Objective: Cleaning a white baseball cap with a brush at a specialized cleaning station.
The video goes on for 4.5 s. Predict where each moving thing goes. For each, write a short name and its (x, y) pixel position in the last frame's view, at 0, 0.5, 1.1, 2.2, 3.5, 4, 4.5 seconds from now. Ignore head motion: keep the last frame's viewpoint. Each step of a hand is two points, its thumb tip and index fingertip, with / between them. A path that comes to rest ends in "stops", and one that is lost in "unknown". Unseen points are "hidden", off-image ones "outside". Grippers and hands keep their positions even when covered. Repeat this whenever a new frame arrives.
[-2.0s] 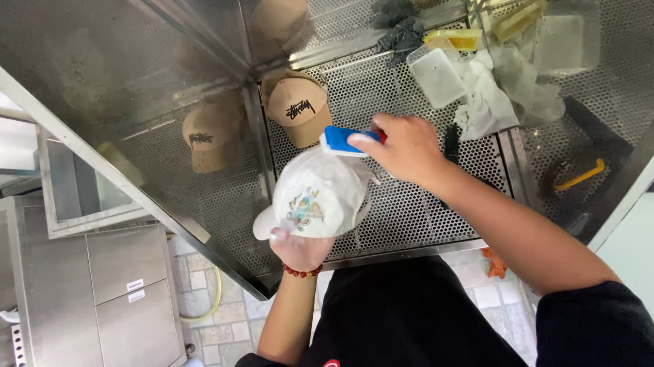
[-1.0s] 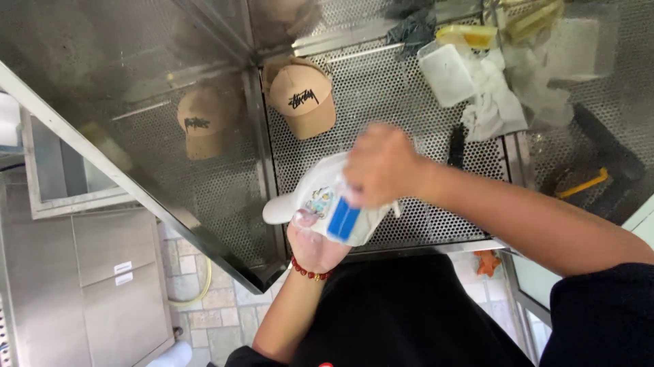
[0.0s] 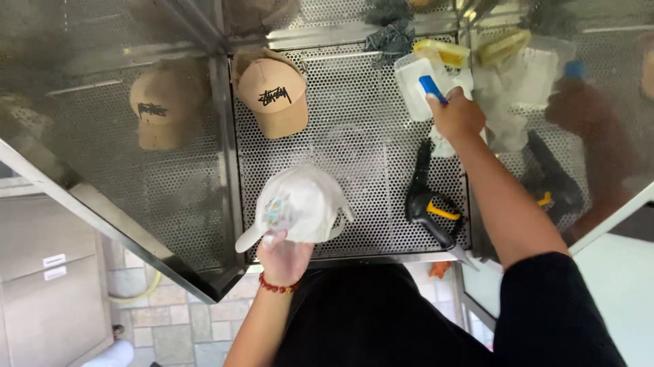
white baseball cap: (296, 206) (290, 220) (284, 204) (243, 187) (259, 174) (255, 174) (271, 172)
blue scrub brush: (433, 90) (411, 78) (440, 47) (261, 201) (281, 206) (262, 201) (274, 213)
left hand: (280, 233)/(291, 189) (272, 255)/(276, 212) (248, 239)/(268, 195) (215, 196)/(253, 167) (225, 187)/(253, 168) (251, 187)/(271, 172) (250, 185)/(272, 170)
right hand: (431, 95)/(449, 100) (416, 92)/(424, 73) (433, 65)/(460, 73) (269, 159)/(297, 168) (283, 215)/(304, 214) (275, 222)/(276, 189) (284, 231)/(279, 209)

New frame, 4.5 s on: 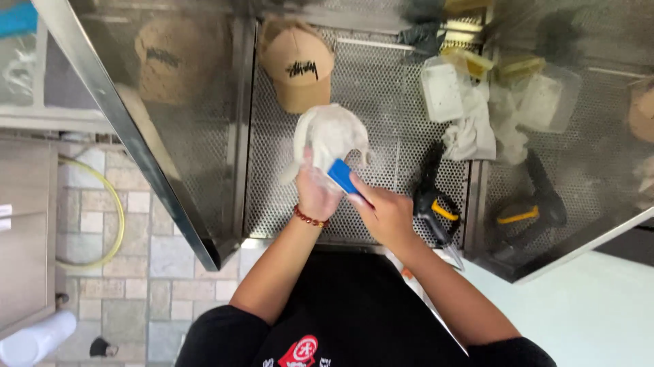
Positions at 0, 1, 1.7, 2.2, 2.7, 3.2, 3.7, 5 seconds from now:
white baseball cap: (329, 140) (355, 148) (337, 143) (339, 147) (358, 161) (356, 163) (360, 160) (351, 156)
blue scrub brush: (343, 177) (354, 165) (355, 142) (359, 155) (395, 148) (373, 160) (355, 166) (340, 184)
left hand: (305, 150)/(330, 138) (335, 165)/(343, 158) (337, 158)/(346, 158) (335, 170)/(340, 171) (346, 186)/(364, 156) (335, 173)/(365, 155) (325, 164)/(357, 149) (313, 154)/(349, 139)
right hand: (348, 198)/(352, 173) (363, 190)/(361, 163) (356, 167)/(364, 143) (363, 177)/(368, 153) (408, 156)/(416, 147) (392, 148)/(400, 164) (375, 152)/(387, 169) (365, 166)/(377, 181)

